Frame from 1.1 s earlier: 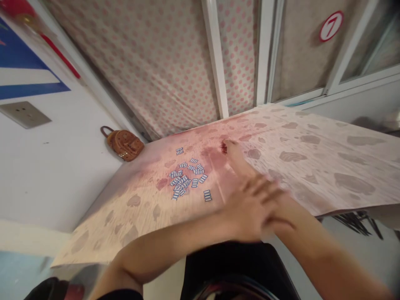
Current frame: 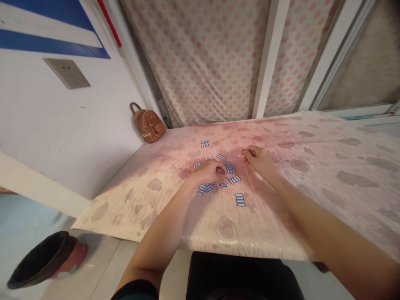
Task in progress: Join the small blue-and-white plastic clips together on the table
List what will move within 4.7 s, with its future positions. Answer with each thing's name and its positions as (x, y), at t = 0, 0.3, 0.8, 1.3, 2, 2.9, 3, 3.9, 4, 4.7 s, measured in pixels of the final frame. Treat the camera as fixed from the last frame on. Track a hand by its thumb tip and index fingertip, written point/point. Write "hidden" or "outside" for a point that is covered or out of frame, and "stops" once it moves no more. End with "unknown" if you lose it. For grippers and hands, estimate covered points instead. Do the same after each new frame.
blue-and-white plastic clip: hidden hidden (202, 152) (202, 150) (203, 151) (212, 154) (213, 154) (230, 157) stops
blue-and-white plastic clip: hidden hidden hidden hidden (220, 178) (224, 174) (225, 175) (233, 157) (233, 157) hidden
left hand: (226, 181)/(225, 176) (224, 181)/(225, 178) (199, 151)/(202, 151) (198, 150)/(200, 149) (199, 151)/(201, 151) (210, 153)/(209, 153) (211, 153)/(209, 153) (232, 155)/(230, 158) stops
right hand: (244, 151)/(244, 155) (244, 152)/(242, 156) (240, 169)/(232, 174) (222, 177)/(209, 178) (228, 174)/(218, 178) (223, 176)/(221, 174) (226, 175)/(223, 176) (237, 154)/(238, 155) stops

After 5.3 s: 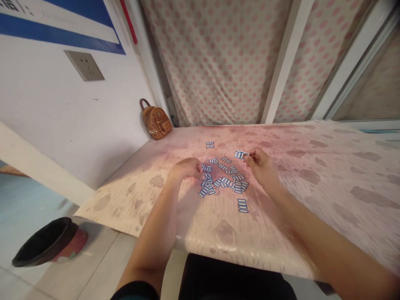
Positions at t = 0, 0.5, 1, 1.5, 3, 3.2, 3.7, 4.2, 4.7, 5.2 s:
blue-and-white plastic clip: (240, 155) (235, 158) (231, 162) (232, 162) (236, 160) (236, 160) (236, 160) (233, 165) stops
blue-and-white plastic clip: (205, 170) (219, 159) (229, 162) hidden hidden hidden hidden hidden hidden hidden
left hand: (202, 179)/(201, 176) (218, 161)/(215, 162) (231, 167)/(227, 168) (232, 165)/(227, 165) (235, 158)/(233, 161) (235, 158)/(233, 161) (236, 159)/(234, 162) (233, 162)/(230, 164) (236, 163)/(230, 166) (235, 163)/(230, 167)
right hand: (245, 156)/(247, 158) (242, 159)/(242, 162) (235, 164)/(234, 165) (235, 163)/(234, 163) (241, 158)/(242, 160) (241, 158)/(242, 160) (239, 158)/(241, 160) (236, 163)/(236, 166) stops

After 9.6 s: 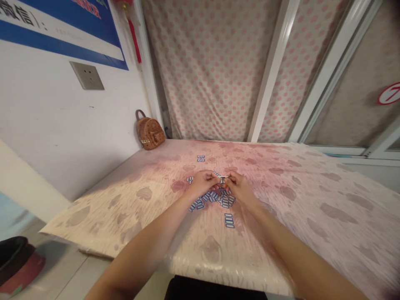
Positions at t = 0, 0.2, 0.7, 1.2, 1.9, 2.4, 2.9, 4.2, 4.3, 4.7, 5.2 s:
blue-and-white plastic clip: (223, 180) (222, 180) (222, 179) (222, 179) (222, 179) (221, 179) (221, 179) (202, 163) stops
right hand: (225, 179)/(225, 182) (225, 179)/(225, 182) (224, 178)/(225, 181) (224, 178)/(224, 180) (224, 178)/(225, 180) (224, 178)/(224, 181) (224, 178)/(224, 181) (238, 174)/(236, 180) (237, 174)/(237, 182) (238, 173)/(238, 182) (235, 158)/(234, 164)

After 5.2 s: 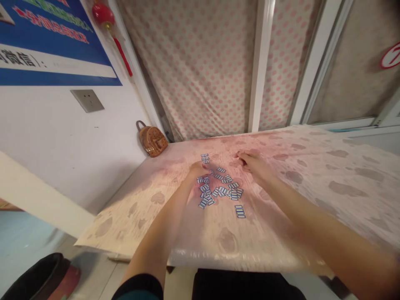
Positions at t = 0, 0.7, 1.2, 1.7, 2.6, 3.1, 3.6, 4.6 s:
blue-and-white plastic clip: (210, 167) (225, 167) (229, 168) (228, 166) (229, 168) (229, 167) (229, 167) (223, 165)
left hand: (211, 174)/(209, 171) (231, 170)/(227, 170) (225, 165)/(225, 168) (227, 165)/(226, 168) (228, 167)/(228, 169) (224, 165)/(225, 167) (225, 165)/(225, 168) (220, 164)/(220, 167)
right hand: (236, 153)/(236, 159) (232, 168)/(231, 168) (236, 165)/(236, 167) (234, 167)/(236, 169) (233, 168)/(233, 171) (229, 173)/(228, 163) (230, 172)/(227, 166) (234, 185)/(238, 181)

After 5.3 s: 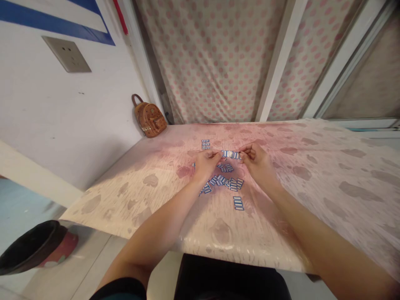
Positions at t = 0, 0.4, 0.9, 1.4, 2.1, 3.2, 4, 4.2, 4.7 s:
blue-and-white plastic clip: hidden hidden (233, 183) (233, 183) (232, 182) (233, 169) (235, 156) (239, 151) (237, 157)
right hand: (241, 153)/(241, 152) (240, 154)/(240, 151) (241, 154)/(241, 151) (241, 154)/(241, 152) (233, 184)/(233, 180) (240, 166)/(237, 169) (239, 157)/(240, 160) (245, 152)/(248, 155) (239, 156)/(240, 156)

